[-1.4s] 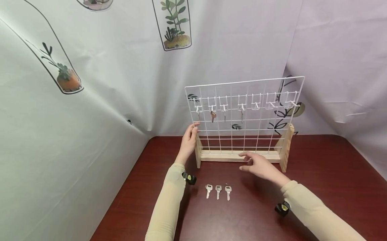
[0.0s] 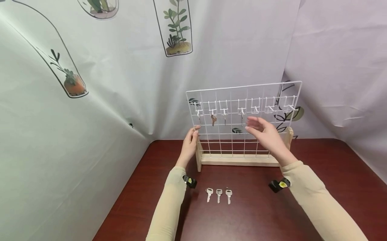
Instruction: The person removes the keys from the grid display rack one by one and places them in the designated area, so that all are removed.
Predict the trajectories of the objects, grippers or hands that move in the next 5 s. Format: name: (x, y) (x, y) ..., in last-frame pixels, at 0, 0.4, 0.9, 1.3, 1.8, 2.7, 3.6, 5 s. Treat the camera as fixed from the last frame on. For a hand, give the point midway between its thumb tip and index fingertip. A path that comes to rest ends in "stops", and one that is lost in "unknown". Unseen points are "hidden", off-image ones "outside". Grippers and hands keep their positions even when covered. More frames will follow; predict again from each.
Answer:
silver key: (242, 119) (242, 119) (240, 120) (239, 121) (240, 122) (249, 141) (249, 169) (241, 194)
right hand: (246, 122) (240, 121) (239, 115) (238, 117) (239, 118) (247, 136) (248, 165) (238, 192)

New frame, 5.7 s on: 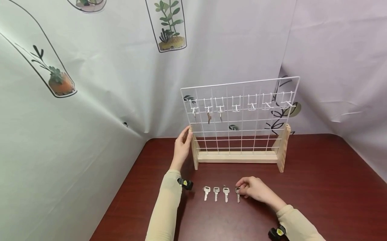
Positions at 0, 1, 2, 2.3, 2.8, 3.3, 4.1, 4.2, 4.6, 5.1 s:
right hand: (236, 193) (235, 195) (234, 194) (234, 193) (237, 189) (249, 162) (253, 129) (253, 127) (249, 123) (232, 121)

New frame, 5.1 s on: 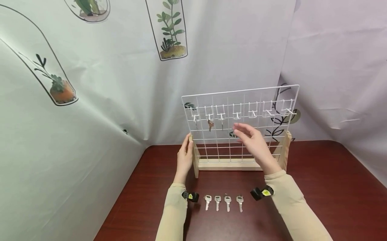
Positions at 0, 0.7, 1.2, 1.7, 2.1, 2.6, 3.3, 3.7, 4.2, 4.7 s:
silver key: (222, 125) (222, 125) (222, 125) (220, 127) (220, 129) (221, 130) (232, 139) (241, 151) (251, 165) (251, 182)
right hand: (233, 128) (224, 124) (220, 123) (220, 123) (220, 124) (220, 126) (232, 137) (242, 148) (251, 163) (251, 181)

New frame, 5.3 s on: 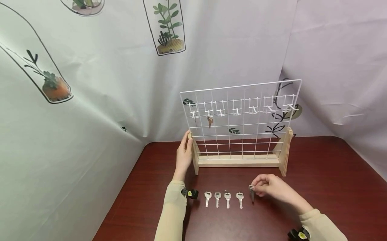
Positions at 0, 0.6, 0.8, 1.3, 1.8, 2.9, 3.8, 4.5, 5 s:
silver key: (252, 191) (253, 197) (253, 198) (253, 200) (253, 199) (251, 202) (250, 210) stops
right hand: (251, 191) (252, 195) (251, 196) (252, 197) (251, 196) (250, 194) (246, 165) (228, 145) (214, 136)

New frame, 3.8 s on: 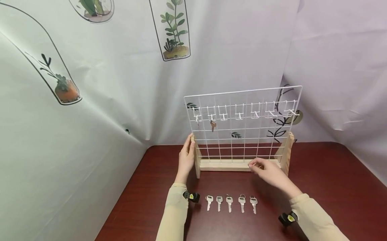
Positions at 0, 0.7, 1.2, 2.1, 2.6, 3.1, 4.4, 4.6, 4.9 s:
silver key: (213, 125) (213, 125) (213, 125) (212, 126) (210, 128) (212, 129) (219, 134) (224, 137) (230, 139)
right hand: (248, 168) (230, 147) (217, 138) (207, 127) (206, 126) (207, 125) (216, 133) (221, 136) (227, 138)

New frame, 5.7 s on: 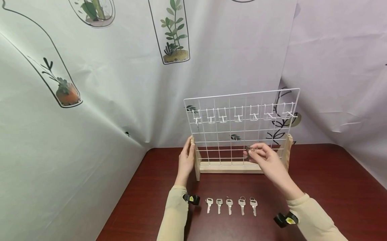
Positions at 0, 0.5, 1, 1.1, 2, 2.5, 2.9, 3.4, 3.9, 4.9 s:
silver key: (249, 153) (258, 162) (261, 171) (261, 173) (262, 188) (263, 199) (263, 204) stops
right hand: (248, 151) (258, 160) (261, 169) (261, 172) (261, 188) (262, 197) (264, 204) stops

